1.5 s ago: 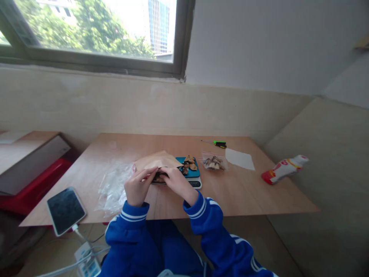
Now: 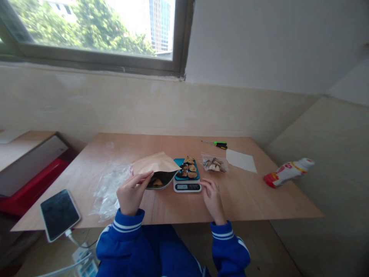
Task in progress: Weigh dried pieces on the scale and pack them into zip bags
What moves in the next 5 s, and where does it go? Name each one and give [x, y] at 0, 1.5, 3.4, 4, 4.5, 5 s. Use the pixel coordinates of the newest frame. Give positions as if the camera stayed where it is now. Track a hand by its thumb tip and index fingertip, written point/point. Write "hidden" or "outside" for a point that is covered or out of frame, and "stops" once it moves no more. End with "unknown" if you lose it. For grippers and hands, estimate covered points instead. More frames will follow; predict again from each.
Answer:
left hand: [151, 176]/[151, 172] [148, 177]/[148, 174] [154, 168]/[154, 166] [153, 168]/[153, 165] stops
right hand: [205, 187]/[198, 184] [189, 163]/[188, 157] [152, 173]/[143, 174] [167, 179]/[158, 183] [191, 150]/[188, 148] [179, 163]/[173, 157]

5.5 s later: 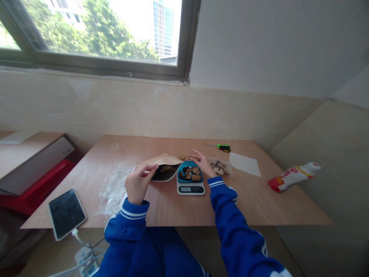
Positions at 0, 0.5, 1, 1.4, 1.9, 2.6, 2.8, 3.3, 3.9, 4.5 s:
left hand: [156, 167]/[155, 167] [151, 166]/[150, 165] [154, 176]/[155, 175] [147, 187]/[148, 183] [136, 200]/[134, 193] [137, 195]/[136, 195] [137, 193]/[136, 196] [135, 193]/[135, 194] [139, 195]/[136, 195] [138, 194]/[137, 194]
right hand: [190, 159]/[190, 150] [183, 152]/[180, 149] unknown

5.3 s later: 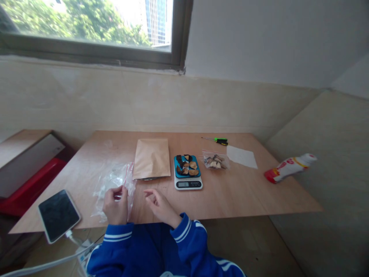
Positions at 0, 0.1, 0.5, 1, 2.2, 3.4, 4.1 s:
clear zip bag with red seal: [116, 186] [117, 185] [147, 176] [159, 182] [159, 170] [171, 170] [168, 170]
left hand: [125, 187]/[123, 190] [127, 187]/[125, 189] [153, 190]/[150, 188] [145, 185]/[142, 187] [150, 169]/[147, 175] [167, 172]/[165, 177] [158, 172]/[158, 176]
right hand: [147, 198]/[144, 192] [145, 195]/[143, 188] [154, 184]/[151, 183] [167, 189]/[166, 201] [191, 175]/[190, 162] [188, 169]/[185, 168] [186, 166]/[184, 160]

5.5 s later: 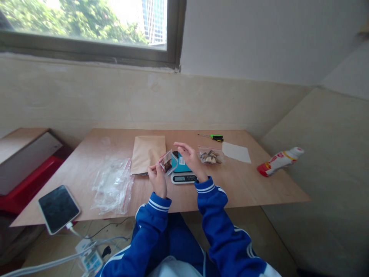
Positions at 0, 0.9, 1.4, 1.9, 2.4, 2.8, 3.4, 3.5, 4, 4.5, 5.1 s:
clear zip bag with red seal: [168, 163] [165, 163] [166, 163] [170, 165] [176, 174] [175, 175] [174, 176] [174, 175] [174, 175] [169, 175] [173, 173]
portion of brown dried slices: [167, 165] [167, 164] [168, 164] [172, 169] [179, 177] [179, 177] [177, 178] [177, 178] [177, 179] [174, 178] [177, 175]
right hand: [179, 149]/[174, 145] [176, 149]/[176, 144] [180, 150]/[177, 145] [183, 156]/[180, 157] [193, 163]/[192, 166] [193, 163]/[191, 167] [196, 163]/[190, 169] [196, 162]/[190, 168] [193, 162]/[191, 167] [188, 163]/[185, 166] [189, 161]/[186, 162]

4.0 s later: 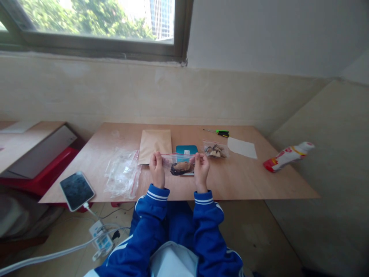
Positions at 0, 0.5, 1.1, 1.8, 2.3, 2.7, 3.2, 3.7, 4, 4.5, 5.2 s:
left hand: [158, 153]/[161, 161] [153, 154]/[157, 162] [164, 157]/[167, 157] [163, 155]/[164, 158] [158, 153]/[161, 159] [160, 152]/[161, 159] [164, 154]/[165, 154] [171, 156]/[170, 157] [171, 156]/[170, 157] [176, 158]/[175, 157] [178, 157]/[177, 158]
right hand: [198, 153]/[195, 159] [193, 154]/[190, 157] [194, 152]/[190, 154] [198, 154]/[194, 156] [199, 152]/[192, 154] [199, 151]/[193, 156] [187, 153]/[187, 155] [188, 153]/[189, 157] [185, 157]/[185, 154] [187, 156]/[184, 160] [184, 155]/[181, 160]

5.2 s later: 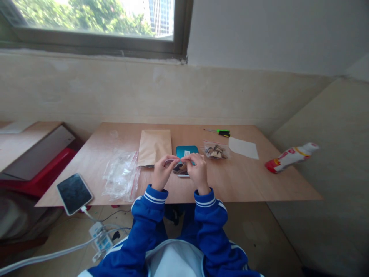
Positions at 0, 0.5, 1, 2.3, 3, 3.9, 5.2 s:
clear zip bag with red seal: [179, 166] [176, 168] [172, 169] [171, 167] [172, 168] [173, 166] [222, 170]
portion of brown dried slices: [180, 168] [177, 171] [173, 173] [172, 169] [174, 170] [174, 168] [226, 172]
left hand: [178, 160]/[177, 160] [169, 157]/[168, 160] [167, 158]/[166, 161] [168, 160]/[167, 161] [165, 158]/[164, 161] [153, 155]/[160, 158] [155, 153]/[157, 150]
right hand: [184, 157]/[181, 163] [177, 159]/[177, 161] [175, 160]/[174, 164] [175, 163]/[173, 163] [181, 162]/[177, 165] [183, 162]/[181, 161] [158, 159]/[153, 155]

